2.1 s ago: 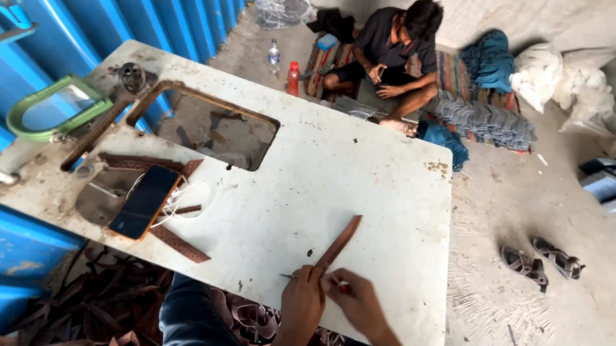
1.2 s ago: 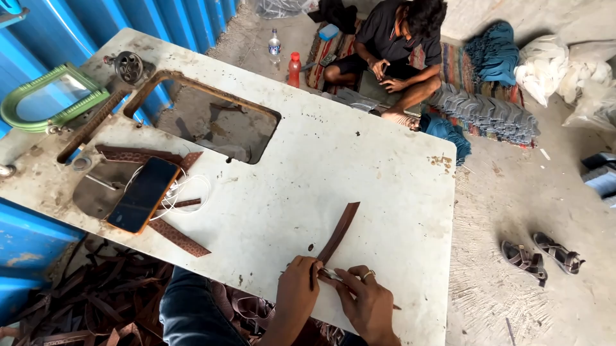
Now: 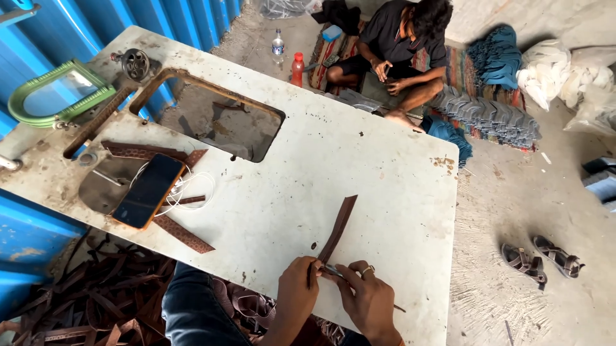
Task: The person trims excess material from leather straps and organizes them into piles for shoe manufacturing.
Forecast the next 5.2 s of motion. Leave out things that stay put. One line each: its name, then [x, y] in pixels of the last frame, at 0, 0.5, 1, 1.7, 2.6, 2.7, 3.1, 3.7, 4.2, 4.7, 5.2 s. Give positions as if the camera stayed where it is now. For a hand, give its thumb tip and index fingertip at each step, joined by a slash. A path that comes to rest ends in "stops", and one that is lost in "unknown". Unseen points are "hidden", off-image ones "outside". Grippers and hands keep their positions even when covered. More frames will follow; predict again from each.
left hand: [316, 265]/[316, 265] [315, 268]/[316, 266] [316, 268]/[316, 267] [316, 263]/[316, 263] [312, 265]/[315, 270] [312, 266]/[315, 269] [309, 261]/[313, 266] [309, 265]/[314, 267] [310, 268]/[308, 268] [310, 270]/[306, 269] [301, 262]/[303, 269]
right hand: [340, 278]/[340, 268] [338, 276]/[339, 268] [337, 281]/[336, 271] [339, 283]/[338, 271] [340, 282]/[339, 270] [339, 281]/[338, 270] [337, 276]/[337, 269] [336, 275]/[335, 268] [335, 286]/[336, 275] [329, 281]/[328, 273] [328, 278]/[329, 267]

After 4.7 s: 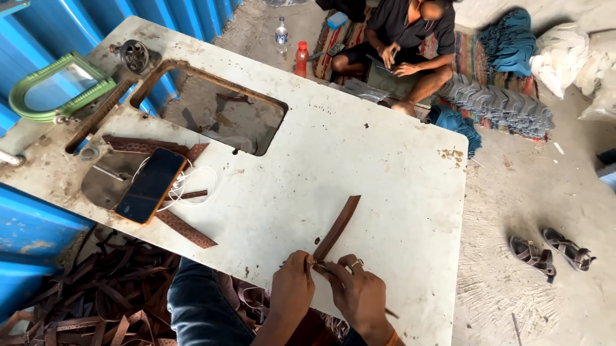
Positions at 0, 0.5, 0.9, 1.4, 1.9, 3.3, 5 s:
left hand: [310, 263]/[307, 262] [302, 255]/[304, 262] [297, 252]/[301, 261] [299, 256]/[303, 263] [299, 254]/[303, 263] [294, 255]/[297, 264] unknown

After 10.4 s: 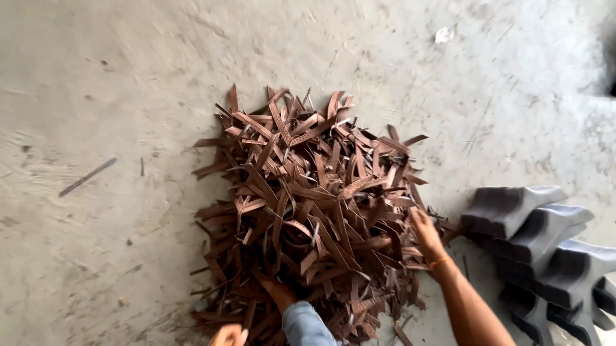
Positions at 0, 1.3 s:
bunch of brown leather straps: [361, 269] [376, 245]
left hand: [246, 322]/[245, 321] [333, 244]/[303, 219]
right hand: [410, 214]/[411, 210] [403, 249]/[392, 244]

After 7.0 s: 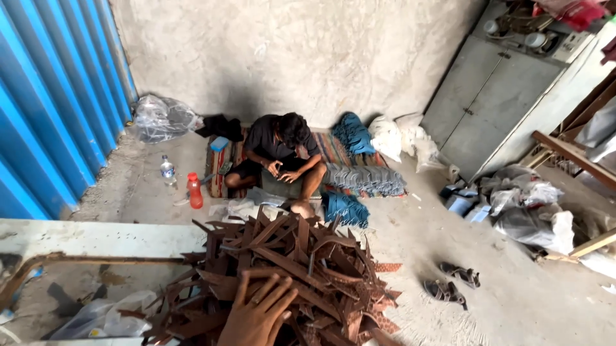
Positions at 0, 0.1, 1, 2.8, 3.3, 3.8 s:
bunch of brown leather straps: [284, 284] [281, 283] [306, 279] [314, 320] stops
left hand: [290, 318]/[293, 292] [288, 328]/[282, 298] [246, 328]/[242, 296] outside outside outside

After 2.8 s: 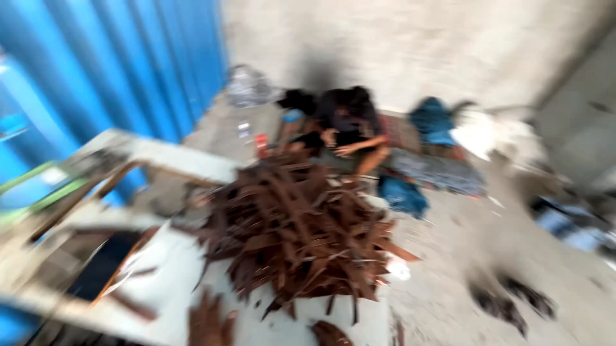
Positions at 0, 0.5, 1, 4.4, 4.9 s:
bunch of brown leather straps: [298, 231] [298, 231] [298, 231] [298, 231] [273, 220]
left hand: [226, 312]/[209, 298] [233, 298]/[219, 290] [241, 301]/[232, 290] [229, 289]/[228, 283] [238, 265]/[244, 263]
right hand: [338, 341]/[338, 329] [322, 321]/[320, 310] [336, 311]/[341, 300] [323, 318]/[335, 304] unknown

